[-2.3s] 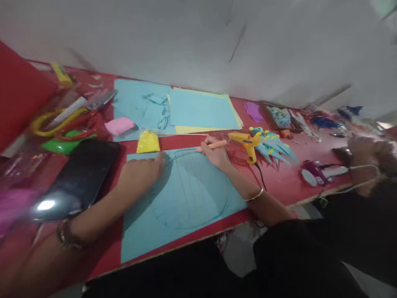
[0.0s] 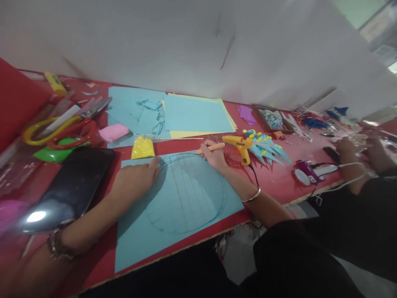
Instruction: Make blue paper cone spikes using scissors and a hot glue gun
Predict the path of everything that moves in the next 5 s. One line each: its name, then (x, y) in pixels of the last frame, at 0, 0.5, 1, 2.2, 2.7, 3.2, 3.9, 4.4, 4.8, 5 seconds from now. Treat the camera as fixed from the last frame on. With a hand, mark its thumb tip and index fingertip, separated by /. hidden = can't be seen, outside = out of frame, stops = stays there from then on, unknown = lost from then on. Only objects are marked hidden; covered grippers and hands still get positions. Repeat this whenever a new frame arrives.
orange marker pen: (212, 148) (215, 155) (229, 181) (220, 158) (218, 153) (225, 163) (237, 189) (240, 192) (226, 158) (226, 158)
right hand: (201, 144)/(204, 153) (204, 153)/(210, 160) (214, 179)/(221, 186) (211, 153)/(208, 156) (211, 148)/(211, 156) (218, 160)/(219, 167) (228, 187)/(231, 195) (228, 190)/(233, 198) (221, 152)/(217, 158) (221, 152)/(217, 159)

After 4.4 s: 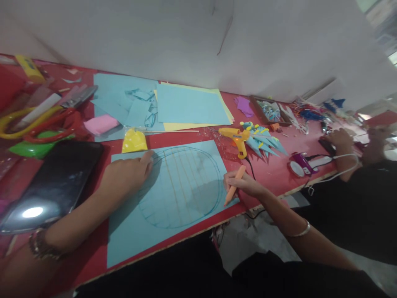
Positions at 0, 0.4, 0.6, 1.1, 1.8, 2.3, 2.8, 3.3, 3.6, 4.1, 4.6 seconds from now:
orange marker pen: (234, 185) (221, 151) (221, 151) (226, 157) (232, 172) (231, 177) (231, 163) (227, 156) (229, 159) (234, 168) (233, 173)
right hand: (223, 183)/(228, 191) (216, 145)/(212, 152) (216, 145)/(212, 153) (220, 153)/(218, 161) (224, 170)/(225, 178) (223, 177)/(224, 184) (227, 158)/(223, 167) (222, 150)/(217, 156) (224, 155)/(219, 162) (227, 165)/(225, 174) (227, 173)/(227, 181)

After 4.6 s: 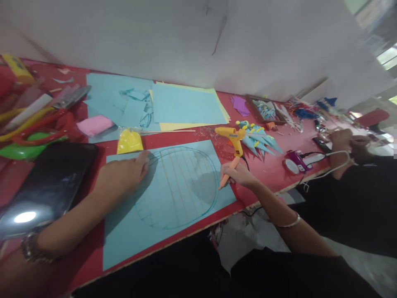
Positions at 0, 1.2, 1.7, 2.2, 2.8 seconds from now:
orange marker pen: (230, 172) (215, 184) (217, 213) (219, 216) hidden
left hand: (145, 164)/(143, 154) (176, 199)/(167, 211) (194, 249)/(183, 247) (192, 248)/(185, 241) unknown
right hand: (223, 172)/(224, 180) (196, 182)/(189, 199) (198, 220)/(189, 235) (179, 211)/(186, 226) (182, 162)/(182, 141)

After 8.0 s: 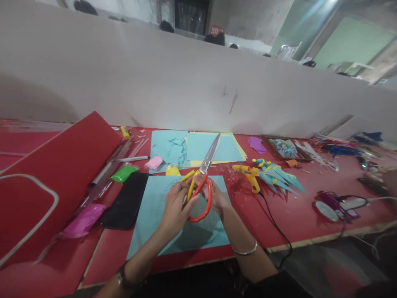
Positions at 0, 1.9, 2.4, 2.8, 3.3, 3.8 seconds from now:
right hand: (192, 178)/(186, 181) (197, 183)/(197, 186) (198, 184)/(198, 188) stops

